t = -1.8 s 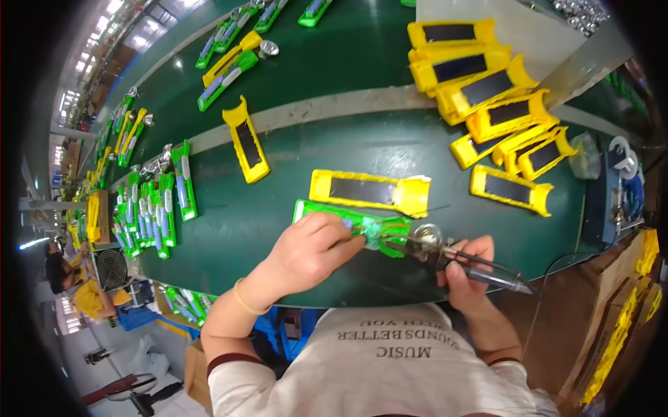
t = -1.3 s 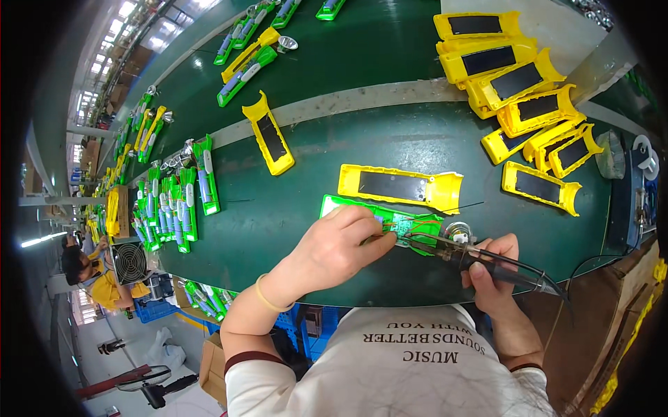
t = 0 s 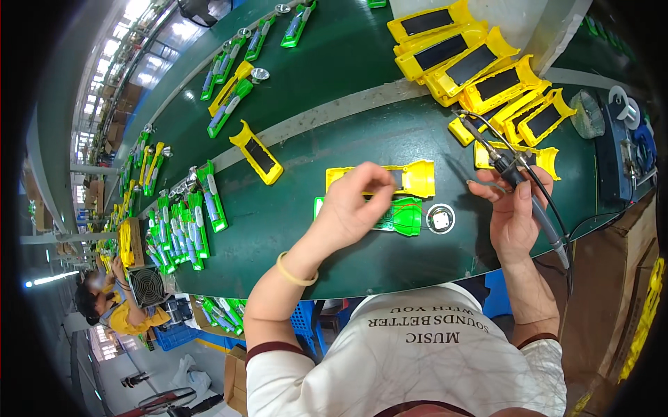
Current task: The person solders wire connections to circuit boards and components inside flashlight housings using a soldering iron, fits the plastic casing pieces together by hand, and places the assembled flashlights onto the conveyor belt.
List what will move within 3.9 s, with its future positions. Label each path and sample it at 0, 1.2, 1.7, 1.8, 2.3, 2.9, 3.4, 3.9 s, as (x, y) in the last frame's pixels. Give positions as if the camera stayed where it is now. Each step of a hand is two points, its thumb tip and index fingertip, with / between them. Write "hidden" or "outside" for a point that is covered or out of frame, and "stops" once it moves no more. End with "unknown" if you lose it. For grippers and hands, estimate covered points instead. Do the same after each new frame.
soldering iron: (519, 186) (497, 200) (487, 201) (486, 200) (473, 166) (472, 161) (484, 156) (485, 163)
yellow casing with solar panel: (384, 179) (387, 188) (391, 187) (390, 187) (388, 187) (399, 189) (406, 183) (418, 199)
left hand: (393, 198)/(391, 187) (390, 200)/(391, 195) (389, 200)/(391, 194) (390, 199)/(391, 194) (391, 199)/(397, 191) (405, 206)/(401, 203) (410, 204)/(403, 203) (385, 212)/(379, 189)
right hand: (525, 186)/(524, 167) (490, 195)/(501, 185) (461, 201)/(477, 193) (465, 201)/(481, 193) (465, 168)/(468, 154) (486, 163)/(477, 150) (488, 155)/(480, 144) (492, 169)/(489, 155)

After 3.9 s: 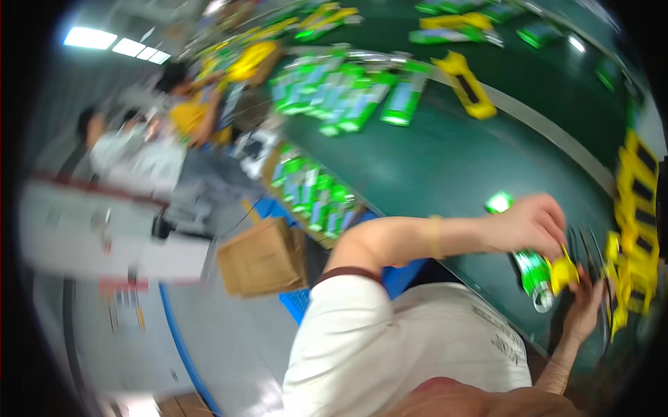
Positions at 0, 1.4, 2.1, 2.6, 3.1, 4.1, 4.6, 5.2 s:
soldering iron: (597, 276) (585, 293) (624, 284) (596, 307) (600, 292) (608, 297) (602, 247) (614, 283)
green flashlight housing: (522, 248) (522, 248) (522, 248) (522, 248) (531, 184) (509, 75) stops
yellow casing with solar panel: (556, 255) (548, 237) (545, 238) (546, 238) (544, 174) (532, 65) stops
yellow casing with solar panel: (618, 294) (618, 294) (599, 256) (586, 239) (586, 234) (582, 231) (550, 216) (546, 212)
yellow casing with solar panel: (467, 85) (467, 85) (467, 85) (467, 85) (467, 85) (493, 149) (528, 245) (528, 235)
left hand: (557, 247)/(560, 228) (523, 207)/(528, 206) (522, 207)/(527, 204) (537, 201)/(544, 196) (507, 179)/(518, 154) (487, 175)/(488, 154) (523, 247)/(521, 244) (514, 269)/(534, 235)
right hand: (598, 285)/(602, 274) (585, 286)/(590, 285) (625, 315)/(631, 276) (602, 328)/(605, 298) (604, 316)/(606, 289) (610, 310)/(612, 289) (615, 272)/(604, 247) (618, 301)/(614, 289)

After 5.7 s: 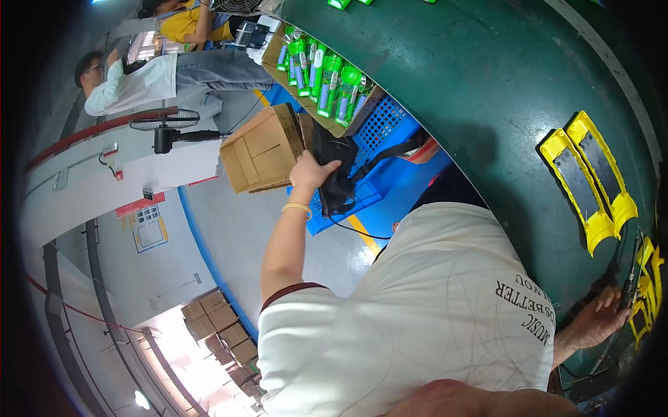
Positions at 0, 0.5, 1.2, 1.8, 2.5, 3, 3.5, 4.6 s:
soldering iron: (630, 287) (629, 289) (627, 298) (627, 298) (627, 294) (626, 297) (626, 305) (626, 318)
black cap: (335, 167) (323, 173) (299, 153) (314, 174) (304, 168) (221, 83) (243, 126) (364, 180)
left hand: (334, 163)/(308, 159) (300, 168)/(295, 167) (271, 155)/(269, 154) (292, 169)/(286, 167) (283, 161)/(276, 155) (184, 102)/(176, 99) (195, 139)/(186, 125) (451, 105)/(448, 88)
right hand: (628, 312)/(622, 294) (625, 316)/(623, 298) (621, 323)/(621, 304) (620, 324)/(621, 305) (621, 318)/(623, 296) (619, 322)/(622, 304) (617, 332)/(620, 313) (619, 336)/(623, 314)

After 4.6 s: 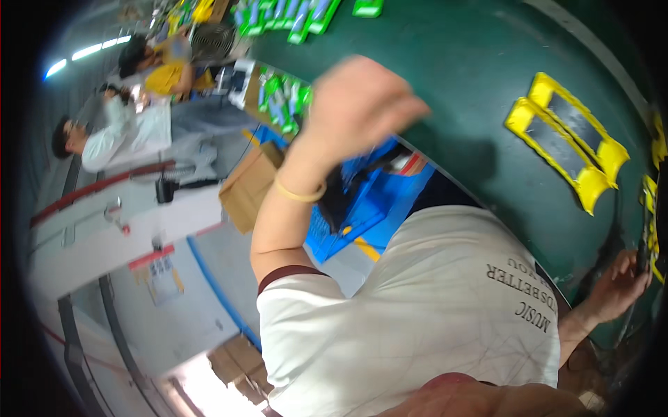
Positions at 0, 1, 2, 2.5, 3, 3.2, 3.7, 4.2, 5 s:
soldering iron: (644, 255) (624, 244) (621, 248) (639, 215) (643, 256) (617, 272) (590, 255) (580, 253) (585, 250)
green flashlight housing: hidden hidden (497, 13) (507, 168) (532, 153) (543, 146) (538, 152) stops
left hand: (399, 112)/(390, 98) outside (458, 17)/outside (472, 144)/(501, 112) (492, 136)/(521, 105) (511, 139)/(545, 110) (526, 155)/(539, 157) (526, 152)/(535, 150) (524, 156)/(539, 151)
right hand: (642, 276)/(639, 253) (631, 259)/(630, 246) (628, 249)/(625, 238) (644, 223)/(642, 200) (646, 281)/(653, 252) (623, 294)/(624, 270) (592, 254)/(596, 247) (567, 233)/(582, 240) (588, 250)/(591, 244)

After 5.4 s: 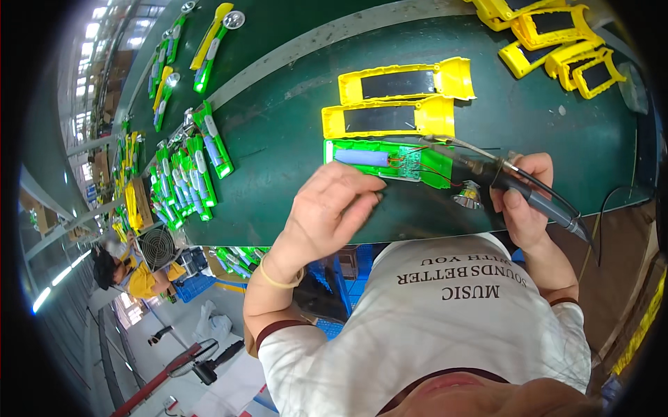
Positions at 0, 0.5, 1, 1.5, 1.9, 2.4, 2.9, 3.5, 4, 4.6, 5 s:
soldering iron: (519, 189) (508, 198) (504, 195) (546, 193) (579, 180) (538, 167) (537, 191) (509, 186) (507, 158) (523, 159) (525, 174)
yellow casing with solar panel: (387, 119) (387, 119) (387, 119) (387, 119) (387, 119) (381, 121) (400, 142) (402, 138) (401, 139) (416, 151) (416, 151)
green flashlight housing: (388, 163) (393, 159) (393, 159) (397, 159) (391, 181) stops
left hand: (374, 200)/(376, 187) (379, 183)/(399, 170) (377, 183)/(400, 168) (392, 178)/(402, 163) (428, 145)/(422, 129) (368, 142)/(371, 137) (399, 154)/(406, 146) (398, 156)/(407, 148) (400, 155)/(406, 149) (406, 166)/(405, 151) (363, 165)/(360, 154)
right hand: (512, 195)/(521, 171) (497, 198)/(514, 185) (488, 197)/(502, 183) (553, 193)/(551, 174) (576, 167)/(575, 154) (525, 158)/(528, 152) (531, 188)/(538, 175) (493, 187)/(511, 176) (493, 150)/(499, 134) (514, 148)/(517, 139) (512, 164)/(524, 152)

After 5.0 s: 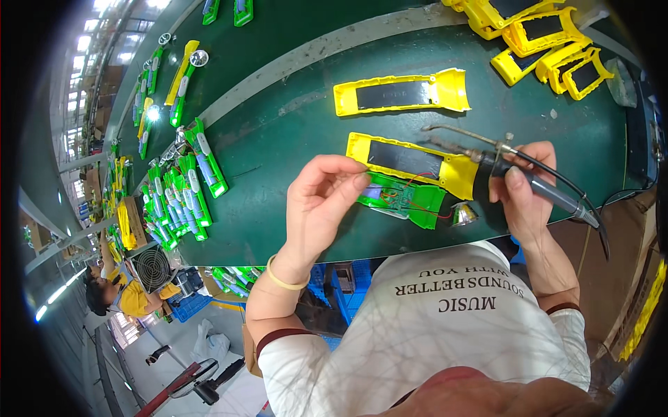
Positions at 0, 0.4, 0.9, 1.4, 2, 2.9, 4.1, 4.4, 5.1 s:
soldering iron: (522, 179) (468, 183) (470, 178) (502, 178) (541, 128) (533, 161) (528, 175) (513, 181) (514, 177)
yellow casing with solar panel: (400, 94) (400, 94) (400, 94) (400, 94) (440, 105) (442, 110) (389, 124) stops
yellow casing with solar panel: (411, 164) (408, 158) (408, 158) (408, 158) (413, 159) (255, 16) stops
green flashlight housing: (243, 11) (243, 11) (243, 11) (243, 11) (243, 11) (243, 11) (395, 164) stops
left hand: (361, 182)/(358, 171) (358, 162)/(362, 156) (359, 158)/(360, 151) (359, 156)/(360, 150) (370, 135)/(374, 125) (237, 22)/(215, 27) (400, 181)/(403, 171) (393, 175)/(396, 168) (393, 173)/(394, 164)
right hand: (509, 171)/(519, 158) (448, 178)/(467, 171) (452, 176)/(468, 166) (480, 169)/(493, 152) (552, 133)/(540, 110) (538, 174)/(527, 141) (527, 174)/(530, 158) (501, 176)/(516, 166) (501, 171)/(511, 163)

